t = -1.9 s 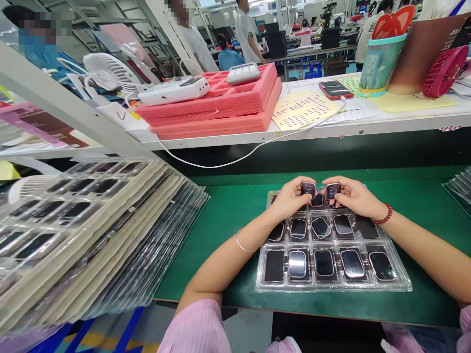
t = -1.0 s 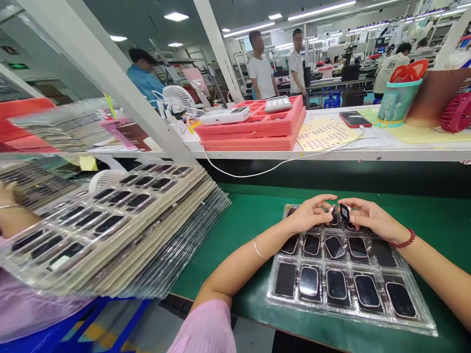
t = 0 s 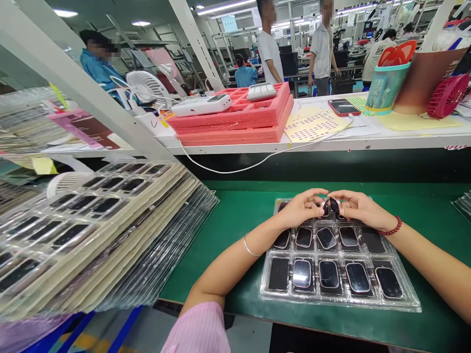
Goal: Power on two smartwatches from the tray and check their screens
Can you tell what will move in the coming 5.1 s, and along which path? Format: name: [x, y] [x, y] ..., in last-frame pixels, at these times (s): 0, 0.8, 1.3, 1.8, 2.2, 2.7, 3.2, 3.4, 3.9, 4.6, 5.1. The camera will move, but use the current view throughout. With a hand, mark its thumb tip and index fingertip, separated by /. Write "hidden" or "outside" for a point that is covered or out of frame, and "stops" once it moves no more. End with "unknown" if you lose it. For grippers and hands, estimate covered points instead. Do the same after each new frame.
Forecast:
square smartwatch with metallic rim: [325, 208] [317, 200] [315, 201] [286, 262] [282, 269] [277, 278] stops
square smartwatch with metallic rim: [335, 206] [336, 200] [338, 202] [375, 238] [375, 245] stops
square smartwatch with metallic rim: [302, 274] [302, 274] [302, 274] [302, 274] [304, 274] [313, 219] [317, 211] [319, 214] [314, 212] [313, 216] [314, 216]
square smartwatch with metallic rim: [329, 275] [329, 275] [329, 275] [329, 275] [332, 275] [341, 215] [339, 210] [336, 216] [338, 211] [340, 218] [339, 218]
left hand: [328, 214]/[328, 195] [322, 209]/[323, 192] [319, 208]/[322, 192] [290, 253]/[291, 253] [301, 275]/[296, 263] [320, 227]/[321, 217] [317, 210]/[319, 193] [319, 214]/[319, 199] [316, 217]/[320, 205] [319, 219]/[321, 211] [318, 220]/[321, 211]
right hand: [336, 214]/[326, 200] [337, 206]/[328, 191] [337, 210]/[328, 195] [371, 229]/[370, 232] [329, 277]/[332, 268] [329, 221]/[329, 214] [344, 212]/[331, 200] [338, 222]/[327, 207] [335, 219]/[326, 203] [334, 221]/[327, 214] [334, 222]/[326, 216]

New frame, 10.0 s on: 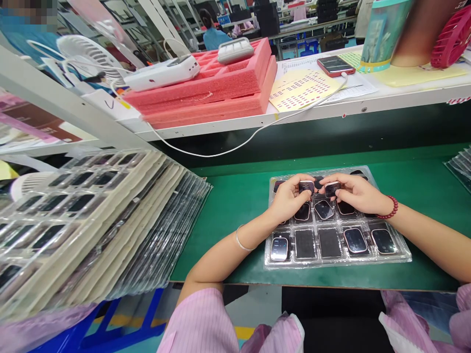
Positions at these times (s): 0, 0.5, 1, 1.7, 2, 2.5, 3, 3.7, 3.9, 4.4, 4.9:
left hand: [312, 194]/[314, 182] [312, 194]/[314, 179] [309, 197]/[314, 180] [309, 198]/[314, 177] [310, 198]/[313, 175] [310, 198]/[315, 176] [315, 194]/[315, 172] [315, 194]/[315, 178] [316, 195]/[316, 182] [311, 182]/[315, 185] [314, 192]/[318, 177]
right hand: [334, 195]/[318, 186] [334, 196]/[318, 186] [334, 195]/[318, 185] [334, 195]/[320, 183] [332, 192]/[321, 183] [335, 185]/[321, 176] [333, 195]/[320, 183] [334, 196]/[319, 185] [334, 196]/[318, 186] [330, 192]/[328, 193] [331, 194]/[325, 187]

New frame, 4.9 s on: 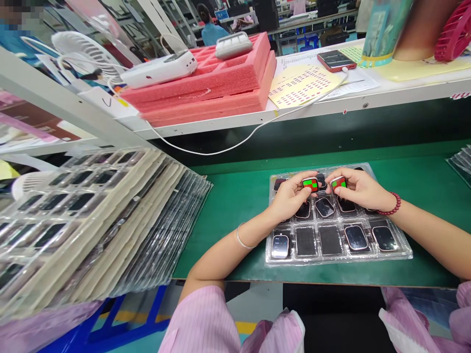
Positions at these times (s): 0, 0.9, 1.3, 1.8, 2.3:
left hand: [314, 189]/[318, 174] [318, 189]/[315, 187] [316, 194]/[317, 182] [316, 195]/[316, 179] [311, 189]/[317, 173]

